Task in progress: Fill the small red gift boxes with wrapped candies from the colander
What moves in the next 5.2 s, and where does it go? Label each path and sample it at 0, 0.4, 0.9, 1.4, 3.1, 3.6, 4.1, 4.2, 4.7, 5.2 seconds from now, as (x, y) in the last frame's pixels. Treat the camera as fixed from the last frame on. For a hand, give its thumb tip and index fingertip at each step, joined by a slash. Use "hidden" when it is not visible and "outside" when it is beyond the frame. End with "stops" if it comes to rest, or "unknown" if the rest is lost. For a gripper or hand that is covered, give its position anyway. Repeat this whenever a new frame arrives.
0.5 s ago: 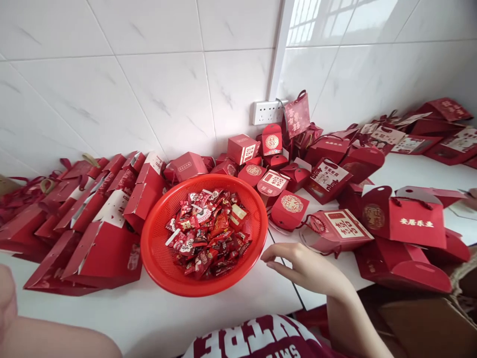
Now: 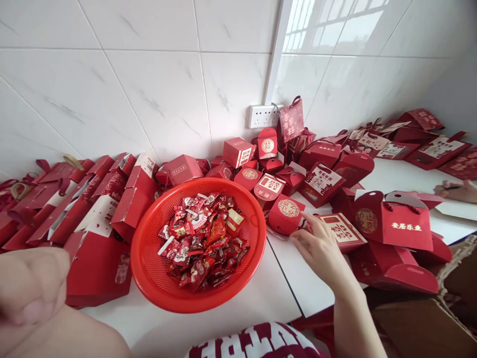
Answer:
small red gift box with round gold emblem: (285, 215) (290, 206) (229, 185) (192, 233) (194, 231) (194, 231) (194, 231) (199, 234) (203, 234) (200, 235)
right hand: (294, 238)/(292, 238) (292, 216)/(290, 200) (238, 196)/(235, 161) (204, 239)/(184, 212) unknown

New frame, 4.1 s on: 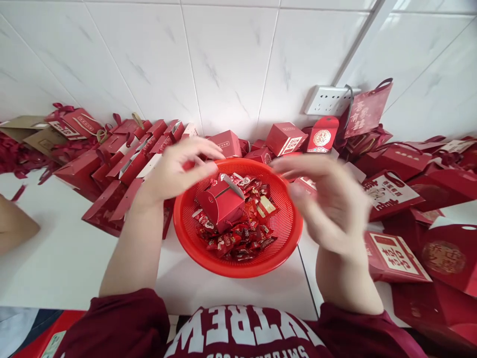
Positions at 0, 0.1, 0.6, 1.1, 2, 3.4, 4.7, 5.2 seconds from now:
small red gift box with round gold emblem: (223, 202) (226, 206) (228, 208) (225, 208) (236, 196) (229, 185) (204, 169) (216, 183)
left hand: (217, 164)/(223, 157) (230, 200)/(238, 172) (216, 178)/(225, 163) (208, 189)/(204, 192) (225, 189)/(226, 191) (212, 187)/(221, 185) (187, 160)/(188, 170) (193, 167)/(198, 164)
right hand: (286, 190)/(265, 179) (251, 208)/(234, 208) (242, 219)/(221, 194) (256, 198)/(247, 209) (247, 197)/(250, 201) (248, 193)/(249, 197) (246, 198)/(241, 200) (229, 215)/(224, 221)

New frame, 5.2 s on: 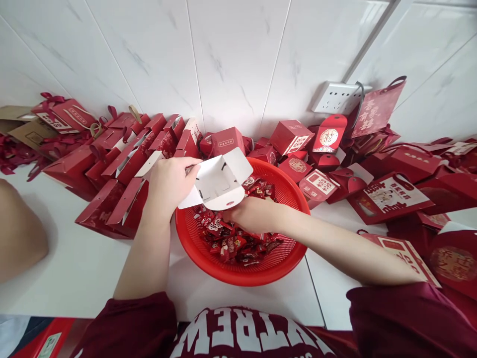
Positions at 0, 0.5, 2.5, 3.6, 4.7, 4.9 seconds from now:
small red gift box with round gold emblem: (217, 182) (213, 189) (224, 205) (211, 168) (231, 196) (229, 201)
red and white wrapped candy: hidden hidden hidden hidden (226, 188) (243, 183)
left hand: (196, 166)/(201, 163) (199, 169)/(206, 165) (215, 189)/(229, 180) (188, 163)/(199, 159) (233, 172)/(233, 185) (239, 171)/(247, 174)
right hand: (234, 217)/(228, 223) (238, 222)/(230, 231) (232, 217)/(225, 220) (207, 232)/(203, 216) (273, 173)/(262, 162) (264, 187)/(243, 171)

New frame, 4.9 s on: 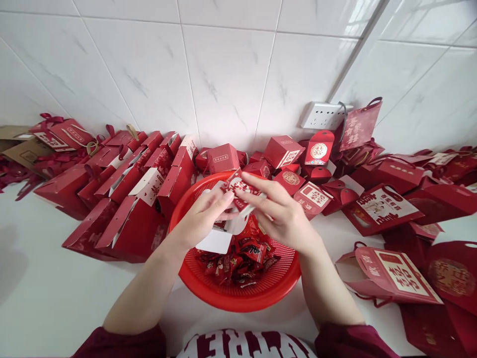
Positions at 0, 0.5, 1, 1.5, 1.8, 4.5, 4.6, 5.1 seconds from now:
small red gift box with round gold emblem: (226, 221) (226, 221) (226, 221) (226, 221) (226, 221) (204, 182) (204, 176) (213, 184)
red and white wrapped candy: (237, 202) (236, 207) (239, 194) (238, 194) (235, 214) (211, 202) stops
left hand: (233, 191)/(242, 192) (239, 200)/(247, 197) (241, 205)/(242, 188) (235, 200)/(239, 189) (236, 207)/(237, 204) (182, 175)/(180, 188) (182, 173)/(181, 187) (195, 177)/(190, 191)
right hand: (258, 206)/(237, 191) (250, 199)/(248, 199) (254, 196)/(258, 207) (249, 203)/(256, 212) (245, 218)/(239, 194) (215, 212)/(208, 221) (205, 236)/(199, 248) (212, 224)/(205, 230)

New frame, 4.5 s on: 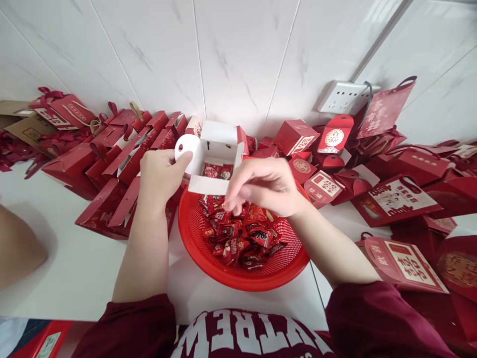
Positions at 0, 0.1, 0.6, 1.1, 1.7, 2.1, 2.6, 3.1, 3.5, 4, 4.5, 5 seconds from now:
small red gift box with round gold emblem: (215, 162) (216, 156) (225, 165) (225, 169) (226, 174) (227, 173) (226, 176) (225, 177) (222, 185) (223, 197) (226, 205) (224, 204)
orange-red wrapped candy: hidden hidden hidden hidden hidden hidden hidden (209, 233) (235, 238) (279, 204) (266, 201) (252, 188)
left hand: (192, 154)/(189, 169) (192, 152)/(190, 167) (205, 157)/(200, 172) (207, 160)/(203, 173) (208, 161)/(203, 177) (209, 162)/(204, 176) (208, 163)/(203, 178) (207, 163)/(203, 177) (200, 162)/(197, 180) (212, 172)/(202, 189) (220, 180)/(200, 190) (219, 186)/(200, 193)
right hand: (234, 191)/(226, 200) (218, 217)/(212, 229) (219, 208)/(212, 213) (218, 208)/(207, 208) (228, 238)/(205, 217) (223, 234)/(218, 222) (220, 253)/(207, 234) (221, 237)/(212, 232) (256, 234)/(235, 238) (283, 211)/(280, 216) (271, 207)/(256, 183) (257, 196)/(246, 190)

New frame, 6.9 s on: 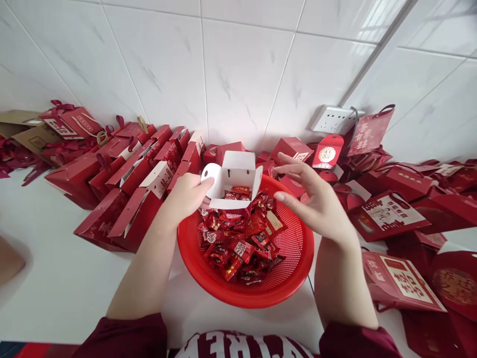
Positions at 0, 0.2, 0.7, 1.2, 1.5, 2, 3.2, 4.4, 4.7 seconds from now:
small red gift box with round gold emblem: (233, 186) (239, 194) (250, 226) (272, 184) (254, 190) (254, 191) (253, 205) (193, 181) (151, 171)
left hand: (215, 182)/(200, 194) (220, 182)/(201, 195) (234, 187)/(235, 202) (251, 214)/(249, 163) (251, 213)/(250, 189) (248, 215)/(247, 194) (248, 208)/(248, 177) (186, 187)/(189, 156) (116, 173)/(125, 139)
right hand: (277, 197)/(274, 172) (263, 219)/(278, 162) (281, 254)/(263, 184) (276, 202)/(287, 154) (266, 222)/(268, 176) (267, 214)/(269, 199) (268, 235)/(255, 187) (349, 261)/(307, 268) (346, 287)/(323, 283)

